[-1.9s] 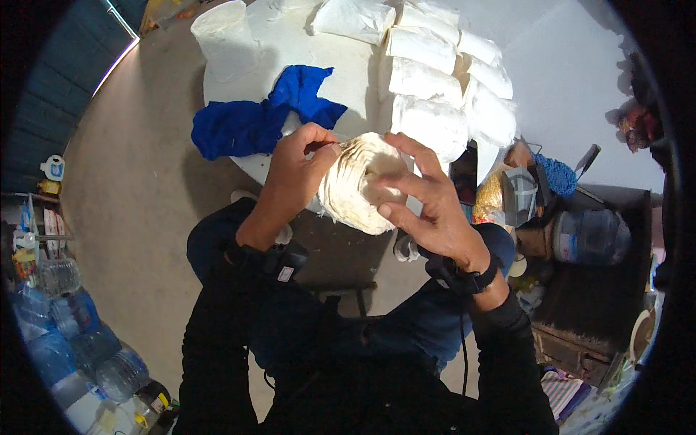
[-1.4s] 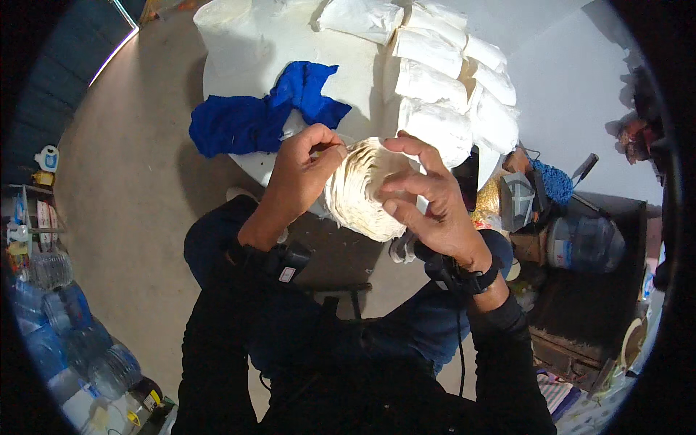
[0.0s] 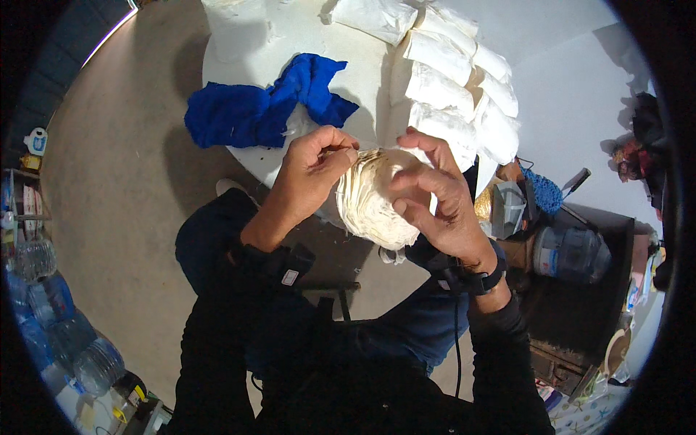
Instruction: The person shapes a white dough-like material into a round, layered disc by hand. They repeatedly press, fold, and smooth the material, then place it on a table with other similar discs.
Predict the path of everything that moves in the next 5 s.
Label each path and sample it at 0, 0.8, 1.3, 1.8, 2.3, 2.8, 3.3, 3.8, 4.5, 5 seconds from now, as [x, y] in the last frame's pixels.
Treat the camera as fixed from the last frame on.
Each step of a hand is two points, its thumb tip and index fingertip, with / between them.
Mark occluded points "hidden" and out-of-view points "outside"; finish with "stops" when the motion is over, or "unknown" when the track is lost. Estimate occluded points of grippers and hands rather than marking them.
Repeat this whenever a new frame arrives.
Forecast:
left hand: [353, 152]/[355, 147] [349, 149]/[355, 144] [351, 153]/[355, 153] [350, 152]/[355, 152] [357, 143]/[363, 140] [349, 136]/[352, 134] [367, 182]/[370, 166] [360, 191]/[375, 169] [347, 211]/[369, 168] [347, 242]/[368, 229]
right hand: [394, 208]/[387, 183] [389, 200]/[380, 178] [383, 198]/[372, 171] [379, 200]/[366, 175] [391, 191]/[382, 168] [411, 195]/[405, 175] [415, 194]/[417, 174] [407, 192]/[407, 181] [411, 201]/[416, 185] [404, 188]/[416, 162]

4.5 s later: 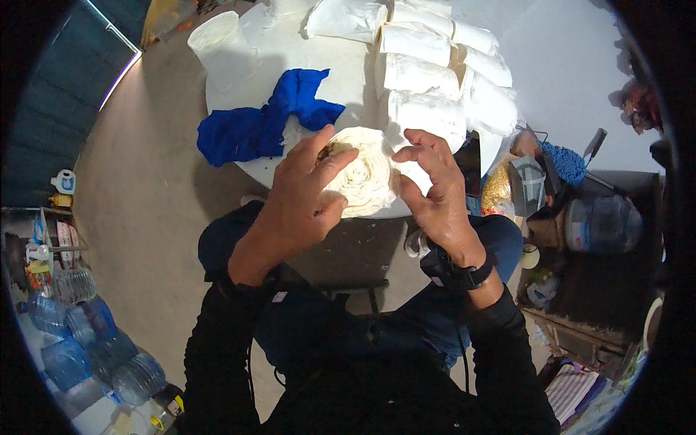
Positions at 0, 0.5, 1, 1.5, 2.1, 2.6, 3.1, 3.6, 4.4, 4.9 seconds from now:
white layered roll with a dark spot: [359, 172] [355, 176] [350, 177] [351, 177] [348, 179] [340, 179] [355, 176] [356, 170] [356, 170] [346, 155]
left hand: [336, 201]/[347, 158] [340, 229]/[354, 214] [320, 203]/[319, 171] [315, 206]/[304, 190] [332, 214]/[333, 216] [335, 216]/[335, 221] [328, 214]/[320, 221] [332, 190]/[342, 166] [318, 218]/[294, 146] [342, 189]/[324, 133]
right hand: [395, 183]/[394, 167] [385, 172]/[388, 145] [388, 220]/[382, 208] [389, 229]/[385, 217] [371, 227]/[364, 209] [359, 202]/[357, 177] [410, 192]/[399, 179] [416, 218]/[404, 204] [389, 223]/[398, 171] [357, 187]/[364, 149]

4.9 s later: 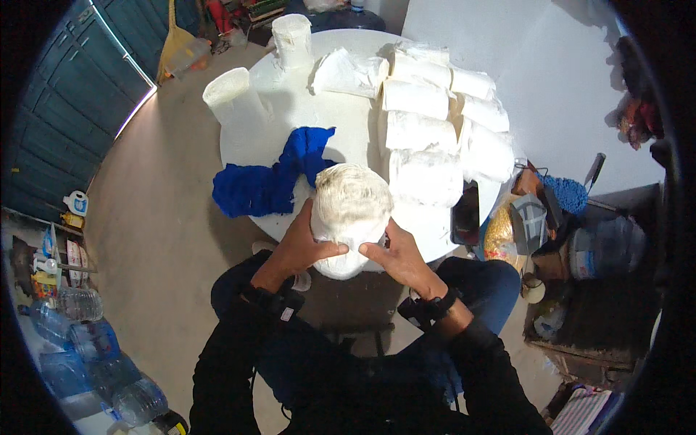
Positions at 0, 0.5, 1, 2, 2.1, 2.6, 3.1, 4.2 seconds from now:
white layered roll with a dark spot: [350, 217] [336, 114] [342, 118] stops
white layered roll: [237, 102] [237, 102] [237, 102] [246, 116] [293, 162] [354, 221] [355, 225] [359, 224]
left hand: [347, 246]/[331, 192] [323, 118]/[330, 113] [302, 123]/[295, 124] [239, 128]/[217, 74] [277, 183]/[275, 114] [316, 218]/[278, 178] [332, 223]/[314, 185] [284, 214]/[286, 184]
right hand: [360, 244]/[368, 207] [392, 210]/[403, 165] [388, 275]/[375, 256] [384, 279]/[374, 262] [390, 279]/[381, 263] [461, 198]/[446, 173] [386, 202]/[371, 180] [398, 208]/[405, 172]

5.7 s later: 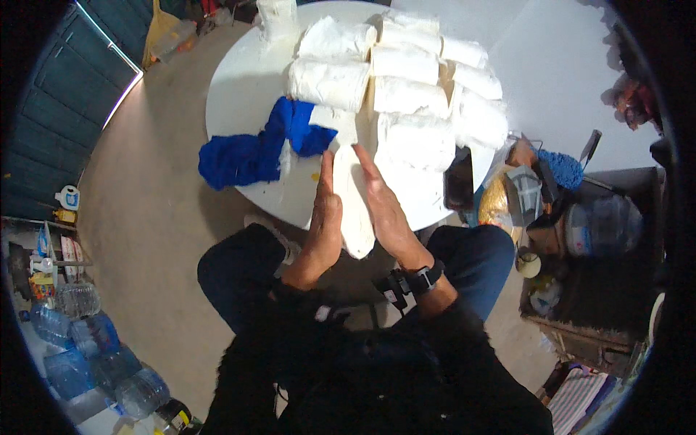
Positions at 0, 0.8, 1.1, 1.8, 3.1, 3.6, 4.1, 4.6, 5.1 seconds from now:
left hand: [327, 182]/[325, 150] [323, 187]/[319, 165] [328, 206]/[315, 164] [308, 197]/[313, 178] [347, 212]/[334, 163] [328, 217]/[316, 172] [354, 244]/[320, 177] [350, 233]/[325, 178] [361, 238]/[321, 173]
right hand: [383, 173]/[373, 141] [383, 214]/[383, 208] [383, 203]/[384, 195] [393, 193]/[384, 190] [389, 207]/[388, 197] [384, 211]/[385, 199] [372, 205]/[371, 181] [360, 212]/[356, 178] [340, 196]/[347, 156]

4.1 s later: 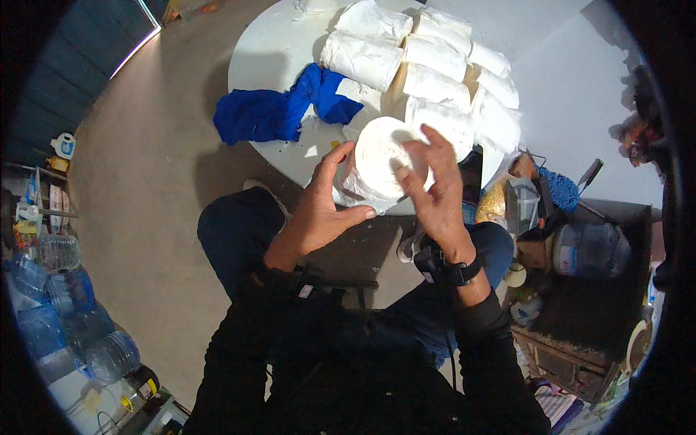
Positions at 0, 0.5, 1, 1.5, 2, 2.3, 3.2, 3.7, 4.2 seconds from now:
white layered roll: [384, 163] [376, 167] [370, 164] [373, 167] [387, 169] [381, 174] [377, 175] [380, 182] [376, 174]
left hand: [368, 214]/[346, 142] [366, 203]/[350, 145] [375, 210]/[346, 139] [373, 211]/[346, 140] [370, 201]/[356, 156] [307, 127]/[288, 97] [339, 150]/[348, 133] [359, 157]/[362, 120] [338, 144]/[357, 137]
right hand: [395, 177]/[398, 154] [382, 182]/[385, 147] [366, 163]/[379, 125] [382, 155]/[388, 126] [409, 179]/[414, 160] [416, 197]/[417, 179] [409, 173]/[406, 142] [395, 160]/[391, 128] [400, 194]/[421, 162]

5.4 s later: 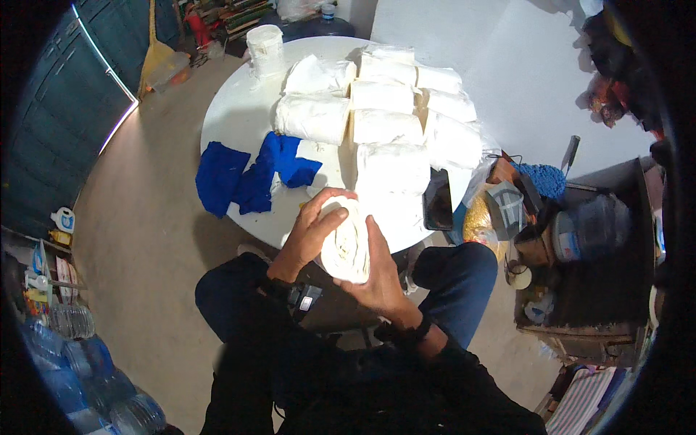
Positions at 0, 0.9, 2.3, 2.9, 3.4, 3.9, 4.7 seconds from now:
white layered roll: [344, 239] [351, 226] [349, 216] [353, 220] [355, 216] stops
left hand: [336, 211]/[343, 193] [309, 211]/[315, 177] [331, 212]/[328, 179] [333, 203]/[332, 179] [337, 222]/[334, 223] [343, 244]/[324, 182] [356, 260]/[336, 175]
right hand: [341, 278]/[370, 218] [377, 200]/[369, 177] [378, 198]/[375, 173] [359, 260]/[381, 202] [371, 225]/[380, 192] [381, 213]/[381, 200] [382, 217]/[381, 207]

